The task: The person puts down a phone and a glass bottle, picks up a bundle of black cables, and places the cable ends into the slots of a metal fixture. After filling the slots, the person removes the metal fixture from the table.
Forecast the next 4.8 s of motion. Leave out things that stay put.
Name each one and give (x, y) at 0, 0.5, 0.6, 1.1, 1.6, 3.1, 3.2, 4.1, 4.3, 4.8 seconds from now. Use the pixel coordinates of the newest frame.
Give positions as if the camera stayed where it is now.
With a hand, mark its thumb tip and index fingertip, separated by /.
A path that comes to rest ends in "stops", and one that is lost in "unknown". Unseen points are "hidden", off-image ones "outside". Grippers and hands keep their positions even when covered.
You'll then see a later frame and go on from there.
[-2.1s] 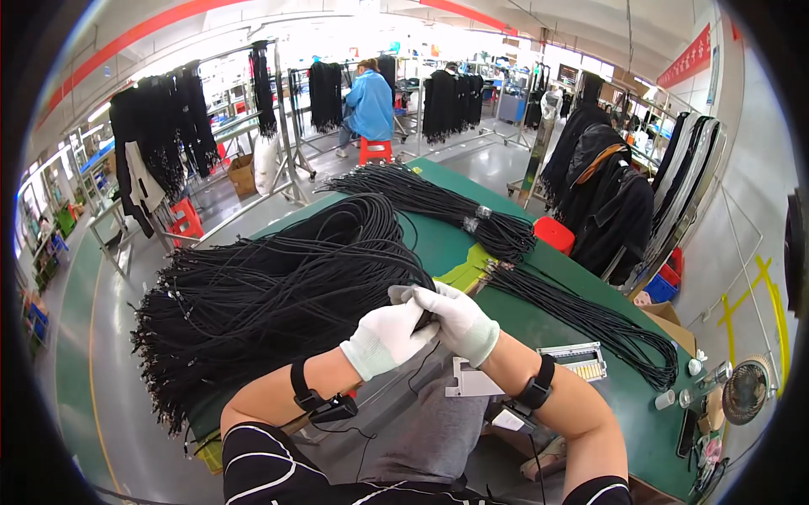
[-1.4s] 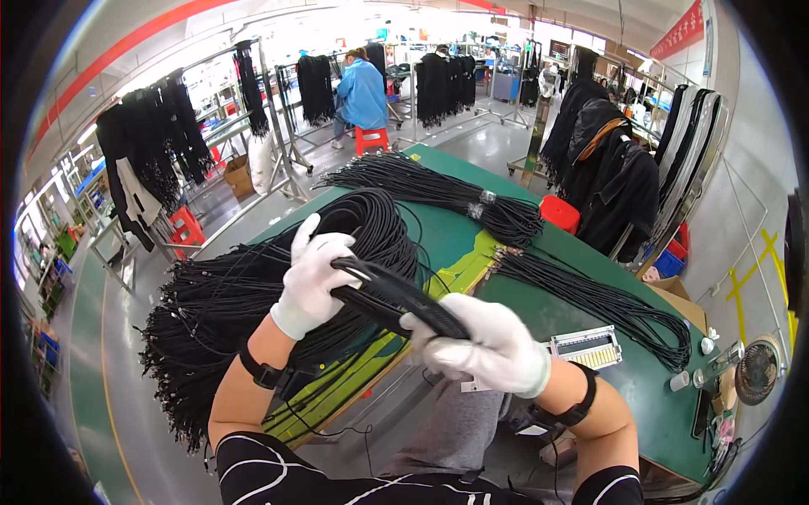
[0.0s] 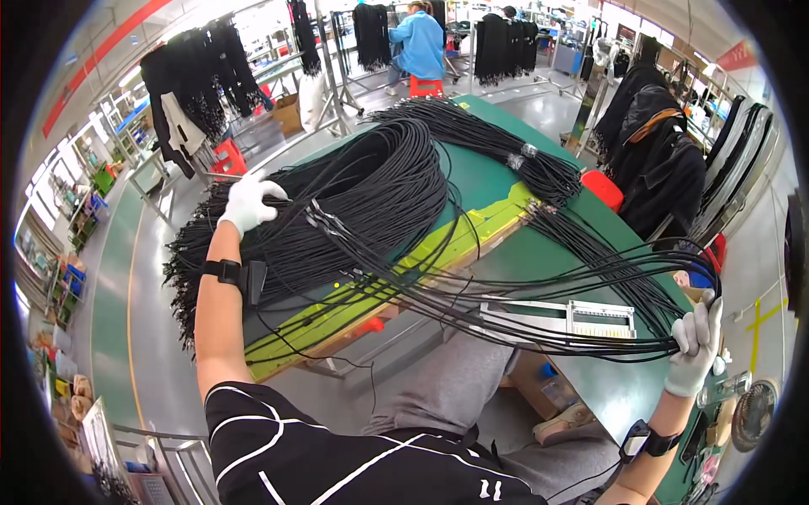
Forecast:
small bundle of black cables: (531, 309) (603, 376) (604, 385) (600, 341) (610, 394) (612, 409) (611, 405) (639, 404) stops
slotted metal fixture: (556, 323) (556, 323) (556, 323) (556, 323) (556, 323) (556, 323) (556, 323) (553, 337) (551, 344) (559, 343)
left hand: (276, 211)/(282, 188) (541, 397)/(618, 327) (531, 432)/(577, 416) (458, 271)/(462, 260) (573, 341)/(581, 331) (583, 372)/(588, 365) (584, 371)/(588, 365) (518, 330)/(521, 310) (517, 360)/(525, 332) (567, 321)/(568, 284)
right hand: (721, 304)/(709, 291) (740, 393)/(707, 395) (744, 404)/(711, 409) (724, 429)/(721, 420) (687, 467)/(689, 471) (690, 400)/(710, 393) (673, 400)/(697, 387) (608, 372)/(617, 364) (605, 380)/(617, 368) (592, 373)/(610, 351)

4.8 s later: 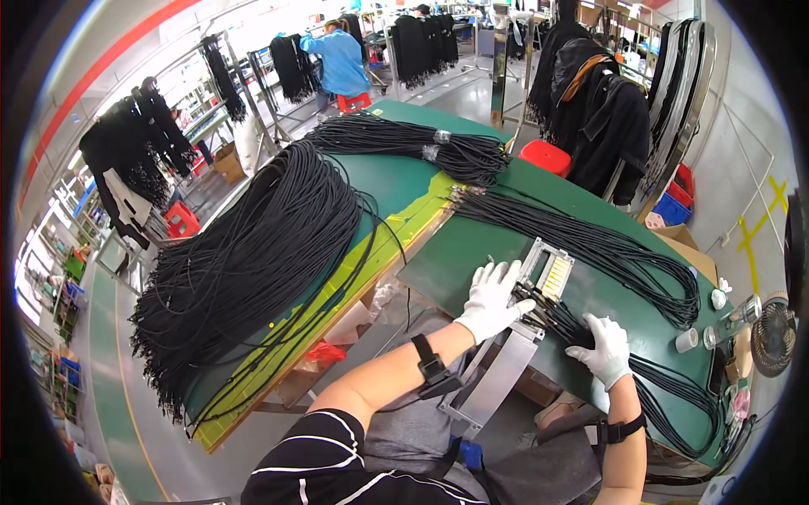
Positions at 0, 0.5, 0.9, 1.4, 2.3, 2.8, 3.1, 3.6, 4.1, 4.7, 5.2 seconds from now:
small bundle of black cables: (636, 372) (639, 369) (641, 377) (633, 367) (626, 358) stops
left hand: (526, 303)/(516, 263) (518, 291)/(516, 265) (521, 295)/(527, 272) (499, 289)/(505, 275) (519, 316)/(510, 311) (502, 298)/(503, 295) (501, 298)/(505, 294) (507, 303)/(510, 299) (521, 330)/(521, 315) (528, 324)/(521, 319) (524, 323)/(517, 321)
right hand: (572, 350)/(586, 321) (576, 341)/(581, 317) (572, 338)/(578, 319) (557, 329)/(560, 318) (541, 337)/(547, 326) (551, 330)/(555, 328) (551, 330)/(554, 328) (547, 330)/(552, 330) (557, 320)/(566, 318) (529, 338)/(536, 325) (532, 334)/(538, 323)

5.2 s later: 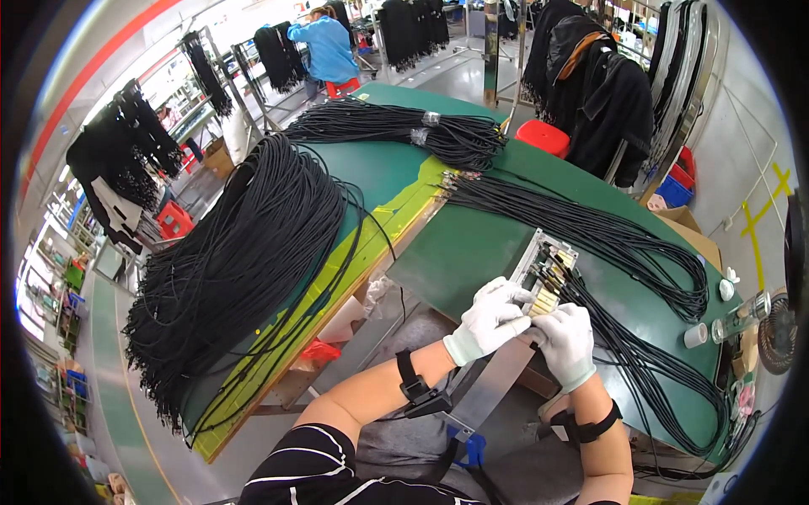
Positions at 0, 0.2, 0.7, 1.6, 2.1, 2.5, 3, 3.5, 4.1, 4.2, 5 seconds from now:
left hand: (522, 320)/(514, 318) (501, 298)/(499, 297) (497, 288)/(496, 286) (520, 334)/(523, 320) (525, 312)/(521, 307) (507, 298)/(507, 290) (500, 294)/(501, 292) (526, 331)/(532, 314) (527, 304)/(514, 301) (533, 309)/(520, 304) (520, 297)/(512, 293)
right hand: (531, 331)/(537, 320) (559, 318)/(563, 309) (554, 327)/(558, 323) (571, 310)/(577, 306) (546, 331)/(552, 325) (558, 336)/(563, 332) (560, 331)/(564, 329) (564, 313)/(570, 310) (559, 322)/(564, 314) (544, 326)/(550, 317) (563, 329)/(568, 322)

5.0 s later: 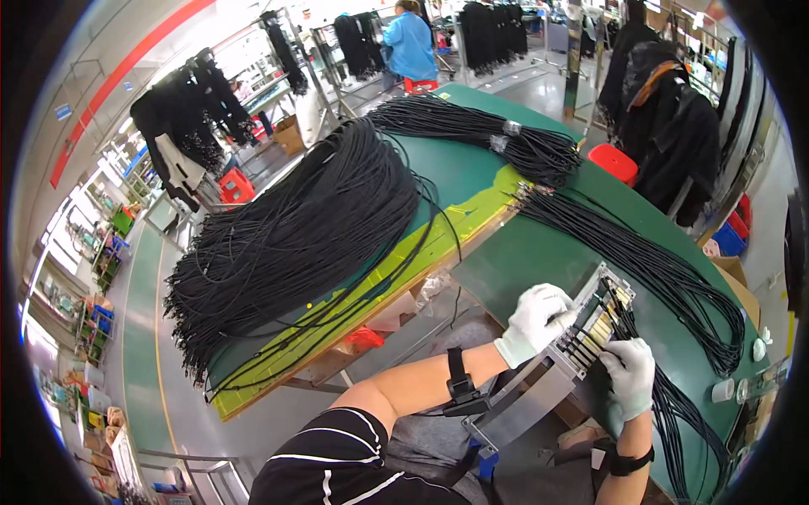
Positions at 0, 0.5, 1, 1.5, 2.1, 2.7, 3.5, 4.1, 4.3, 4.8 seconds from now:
small bundle of black cables: (666, 404) (668, 395) (667, 394) (674, 404) (662, 387) (663, 383) (669, 394) (671, 394) (670, 394) (678, 399)
left hand: (570, 315)/(563, 310) (556, 303)/(556, 302) (570, 329)/(575, 317) (579, 338)/(578, 327) (579, 327)/(574, 320) (572, 325)/(568, 322) (556, 304)/(555, 297) (558, 301)/(560, 299) (564, 312)/(569, 304) (575, 341)/(583, 327)
right hand: (604, 355)/(610, 349) (604, 350)/(607, 349) (599, 349)/(603, 349) (615, 337)/(620, 333) (591, 345)/(599, 335) (579, 341)/(586, 334) (601, 342)/(605, 338) (610, 341)/(612, 341) (606, 342)/(609, 340) (629, 322)/(634, 321)

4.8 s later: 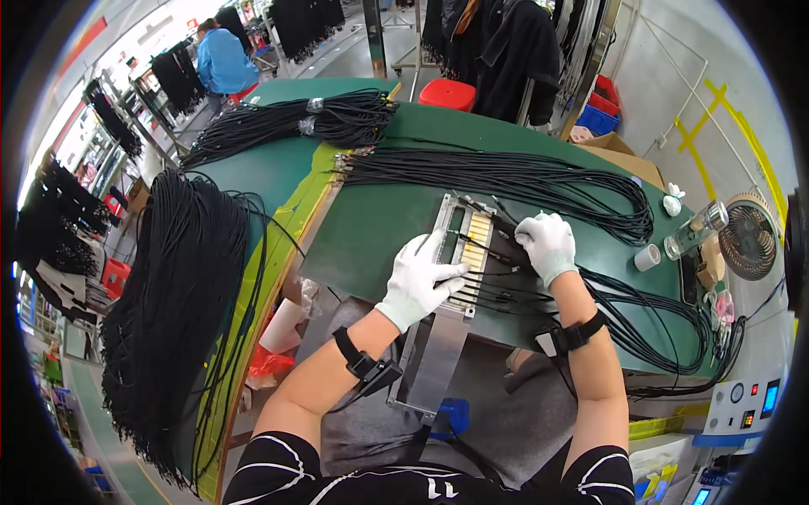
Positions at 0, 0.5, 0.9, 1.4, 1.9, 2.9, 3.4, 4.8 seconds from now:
small bundle of black cables: (604, 293) (592, 292) (588, 291) (588, 293) (585, 294) (603, 292) (582, 291) (591, 299)
left hand: (460, 284)/(462, 267) (455, 259)/(448, 249) (455, 263)/(444, 257) (434, 248)/(428, 245) (435, 252)/(434, 247) (461, 279)/(464, 265) (464, 256)/(451, 254) (447, 252)/(447, 244)
right hand: (513, 242)/(518, 238) (496, 256)/(497, 248) (486, 272)/(491, 262) (485, 266)/(492, 263) (481, 271)/(490, 272) (512, 251)/(516, 244) (477, 273)/(480, 259) (490, 262)/(494, 260)

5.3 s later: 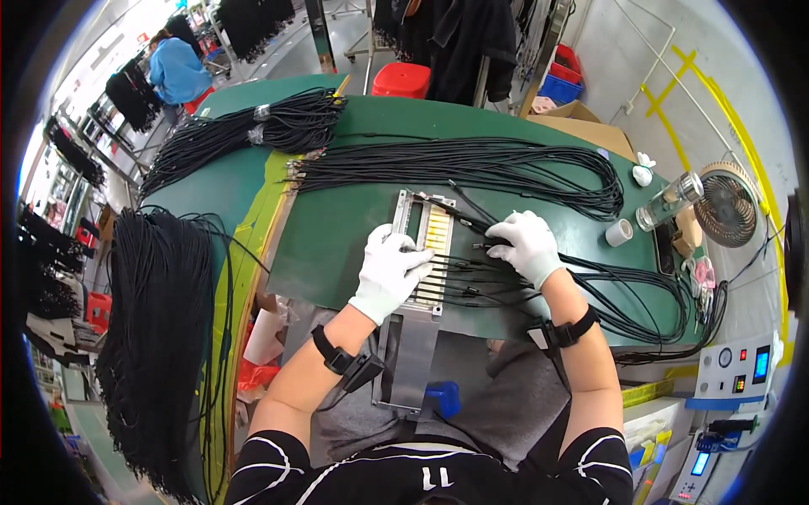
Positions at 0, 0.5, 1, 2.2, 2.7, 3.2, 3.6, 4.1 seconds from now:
small bundle of black cables: (588, 280) (569, 283) (567, 285) (570, 285) (580, 287) (560, 286) (567, 284) (568, 285)
left hand: (427, 269)/(429, 256) (432, 261)/(426, 256) (422, 253)/(416, 255) (423, 254)/(424, 244) (441, 271)/(443, 255) (433, 253)/(426, 250) (410, 240)/(405, 242) (419, 248)/(419, 238)
right hand: (492, 246)/(495, 238) (438, 262)/(444, 252) (442, 267)/(447, 259) (464, 267)/(462, 258) (488, 238)/(494, 234) (449, 264)/(453, 256) (469, 253)/(472, 250) (468, 257)/(473, 257)

